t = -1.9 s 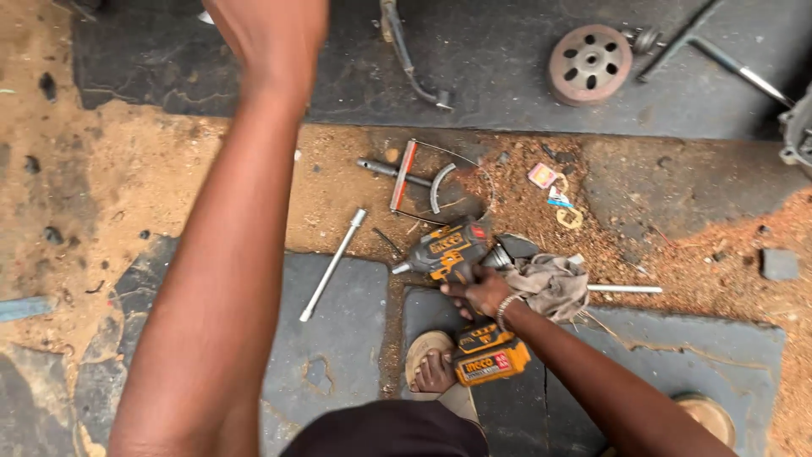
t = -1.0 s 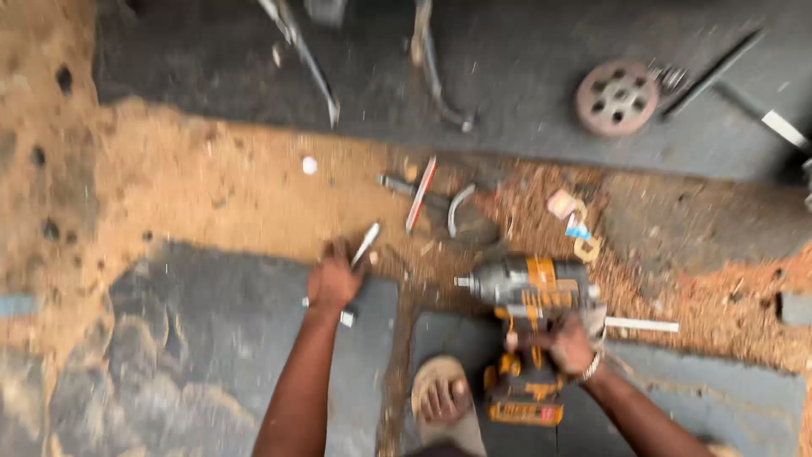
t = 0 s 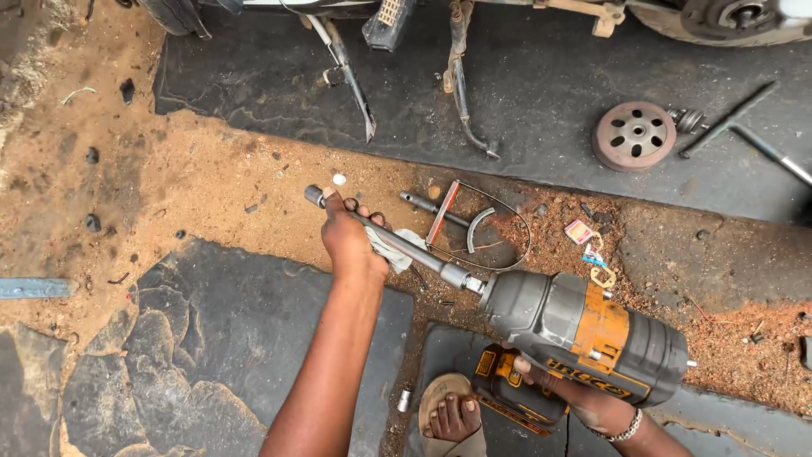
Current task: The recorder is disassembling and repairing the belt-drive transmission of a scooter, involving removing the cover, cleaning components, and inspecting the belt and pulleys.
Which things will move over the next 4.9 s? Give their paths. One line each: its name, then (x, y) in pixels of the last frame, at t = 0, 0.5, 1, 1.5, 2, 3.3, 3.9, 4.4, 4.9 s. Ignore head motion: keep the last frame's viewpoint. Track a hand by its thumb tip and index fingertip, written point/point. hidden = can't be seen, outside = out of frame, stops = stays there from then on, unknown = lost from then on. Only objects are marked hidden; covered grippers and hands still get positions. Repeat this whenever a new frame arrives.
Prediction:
orange and grey cordless impact wrench: (571, 349) (570, 355) (579, 366) (579, 362) (581, 363) (505, 266) (468, 245) (526, 253) (496, 253)
long steel socket extension: (393, 240) (380, 240) (396, 231) (402, 225) (408, 224) (563, 72) (548, 60) (557, 63) (552, 65)
small white rag: (398, 249) (402, 235) (424, 235) (438, 244) (443, 247) hidden hidden (509, 156) (508, 152)
left hand: (330, 193)/(350, 205) (297, 199)/(335, 213) (325, 179)/(359, 199) (363, 180)/(383, 201) (366, 181)/(385, 201) (570, 71)/(547, 110) (557, 65)/(531, 96) (578, 58)/(554, 94) (577, 60)/(555, 95)
right hand: (526, 368)/(517, 347) (520, 371)/(516, 345) (517, 375)/(522, 359) (519, 372)/(518, 353) (516, 370)/(512, 351) (486, 263)/(514, 232) (462, 256)/(510, 210) (516, 257)/(560, 201) (490, 255)/(532, 210)

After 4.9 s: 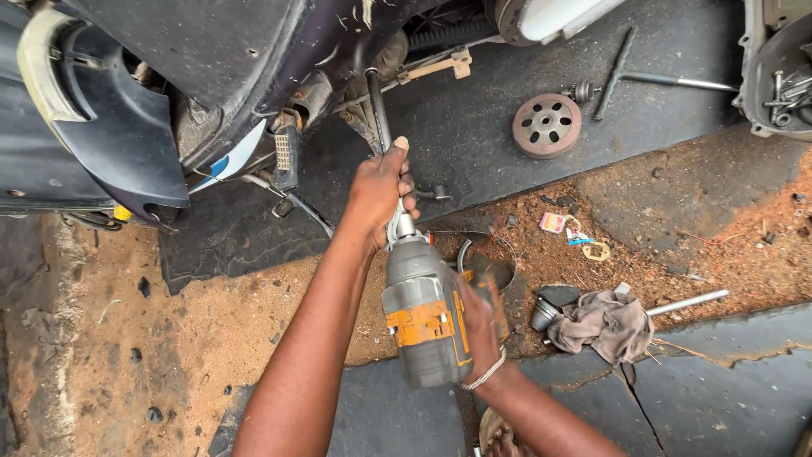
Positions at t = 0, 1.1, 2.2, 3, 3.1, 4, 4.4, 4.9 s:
orange and grey cordless impact wrench: (434, 315) (446, 313) (478, 377) (521, 347) (527, 341) (512, 346) stops
long steel socket extension: (387, 152) (400, 157) (317, 259) (362, 258) stops
small white rag: (395, 230) (399, 230) (386, 301) (358, 303) (355, 300) (392, 151) (402, 146) (420, 233)
finned pulley plate: hidden hidden hidden hidden hidden hidden (383, 74) (457, 165)
left hand: (402, 139)/(405, 169) (408, 144)/(409, 174) (382, 226)/(388, 248) (363, 254)/(367, 255) (368, 250)/(368, 244) (343, 95)/(357, 92) (347, 91)/(359, 87) (447, 158)/(413, 162)
right hand: (433, 317)/(442, 264) (432, 319)/(445, 264) (479, 380)/(470, 333) (527, 371)/(490, 314) (525, 369)/(494, 315) (394, 65)/(406, 40) (397, 66)/(400, 47) (473, 168)/(467, 152)

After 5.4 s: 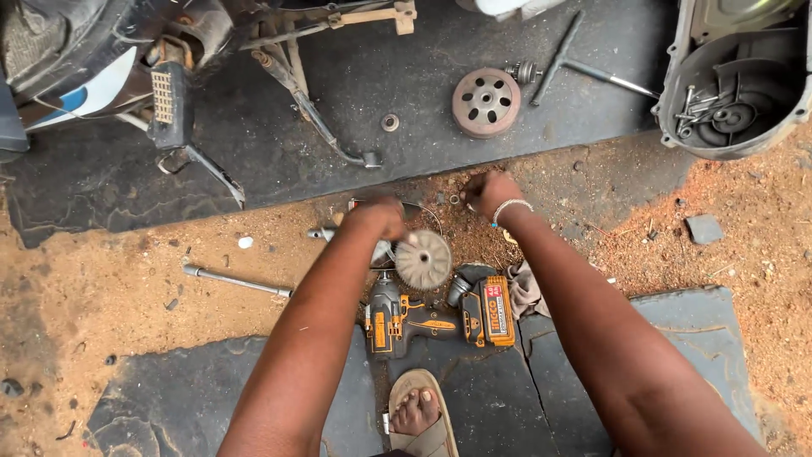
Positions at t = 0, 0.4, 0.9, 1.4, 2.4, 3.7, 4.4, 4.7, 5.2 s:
small white rag: (378, 250) (214, 253) (127, 229) (131, 224) (147, 205) (330, 75) (321, 185) (320, 199) (303, 58)
finned pulley plate: (422, 259) (413, 276) stops
small round metal washer: (391, 122) (391, 122) (385, 132) (392, 140) hidden hidden hidden hidden hidden
toothed drive belt: outside outside outside outside outside (378, 5) (426, 110) (429, 161) (517, 184)
dark clutch pulley assembly: outside outside outside outside outside outside (492, 114) (487, 162) (571, 179)
left hand: (407, 240)/(400, 229) (264, 197)/(227, 193) (216, 139)/(130, 106) (223, 134)/(143, 113) (232, 127)/(150, 111) (301, 2)/outside (354, 138)/(354, 125) (350, 186)/(358, 166) outside
right hand: (457, 197)/(461, 194) (450, 204)/(458, 196) (391, 134)/(390, 127) (392, 134)/(401, 125) outside outside (522, 107)/(501, 102) (515, 172)/(495, 138) (599, 203)/(580, 164)

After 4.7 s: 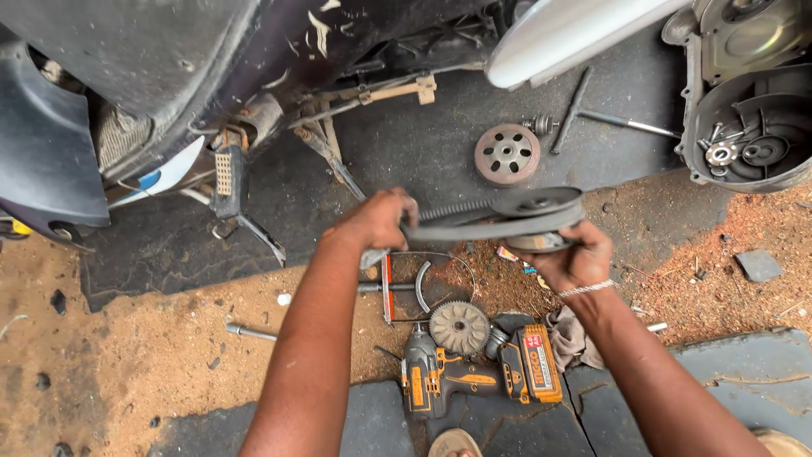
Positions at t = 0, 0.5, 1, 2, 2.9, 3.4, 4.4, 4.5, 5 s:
small white rag: (373, 256) (359, 134) (354, 126) (369, 98) (391, 137) (410, 231) (464, 293) (461, 291) (452, 281)
toothed drive belt: (485, 220) (567, 244) (566, 254) (573, 262) (579, 265) (611, 265) stops
dark clutch pulley assembly: (538, 218) (621, 235) (616, 240) (630, 255) (635, 258) (655, 258) stops
silver variator pulley housing: hidden hidden hidden hidden (337, 92) (393, 163) (495, 231) (505, 232) (533, 236)
left hand: (401, 244)/(408, 225) (313, 82)/(318, 77) (304, 72)/(313, 67) (307, 58)/(308, 66) (316, 85)/(332, 79) (360, 172)/(395, 155) (480, 261)/(490, 216) (495, 268)/(503, 211) (527, 282)/(508, 198)
right hand: (564, 226)/(539, 195) (652, 254)/(624, 217) (651, 257)/(639, 226) (664, 278)/(676, 250) (665, 274)/(679, 265) (651, 235)/(658, 211) (533, 228)/(511, 230) (534, 229)/(516, 228) (553, 217)/(529, 213)

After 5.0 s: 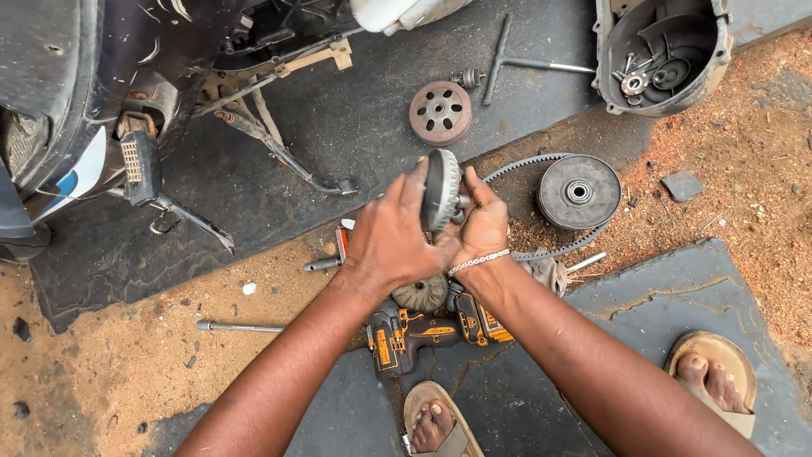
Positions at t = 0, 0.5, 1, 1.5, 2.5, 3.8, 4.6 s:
small white rag: (382, 248) (374, 240) (370, 204) (371, 195) hidden (396, 225) hidden
silver variator pulley housing: (440, 190) (365, 177) (358, 158) (360, 142) (338, 155) stops
bunch of small roller weights: (461, 208) (452, 194) (457, 201) (455, 199) (472, 192) (454, 200) (452, 208)
left hand: (446, 237)/(415, 155) (355, 197)/(359, 184) (349, 166)/(364, 162) (344, 145)/(340, 141) (472, 196)/(482, 165) (434, 201)/(449, 177) (438, 213)/(435, 194)
right hand: (472, 169)/(448, 169) (477, 162)/(445, 150) (472, 172)/(433, 165) (475, 175)/(434, 167) (500, 143)/(455, 159) (488, 138)/(432, 171) (477, 147)/(422, 175)

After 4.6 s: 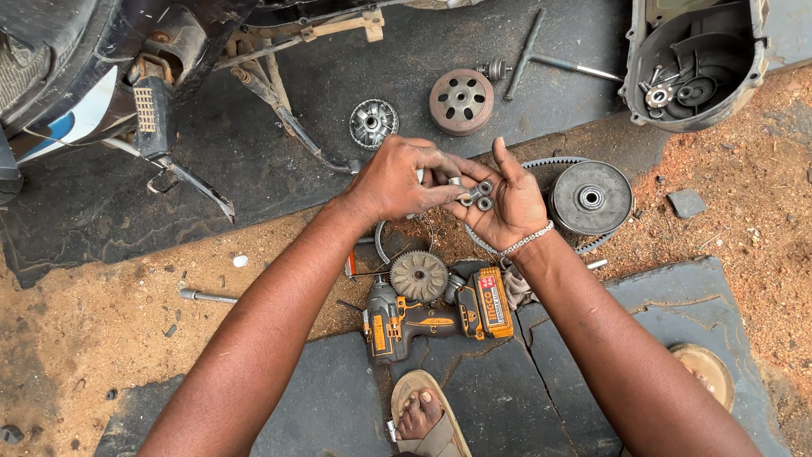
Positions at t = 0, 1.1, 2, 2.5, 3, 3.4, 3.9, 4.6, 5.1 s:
small white rag: hidden hidden hidden hidden hidden (75, 230) (67, 223) (81, 221) (78, 204)
silver variator pulley housing: (373, 123) (373, 123) (373, 123) (373, 123) (373, 123) (373, 123) (320, 126) (563, 95) (670, 81)
bunch of small roller weights: (475, 194) (470, 202) (465, 211) (469, 193) (557, 160) (638, 130) (638, 130) hidden hidden
left hand: (455, 199)/(454, 179) (448, 199)/(444, 173) (266, 145)/(259, 145) unknown
right hand: (503, 136)/(441, 158) (464, 185)/(448, 170) (473, 187)/(453, 190) (464, 180)/(458, 183) (649, 63)/(656, 55) (429, 133)/(429, 122) (367, 160)/(355, 122) (653, 103)/(653, 107) (652, 70)/(643, 66)

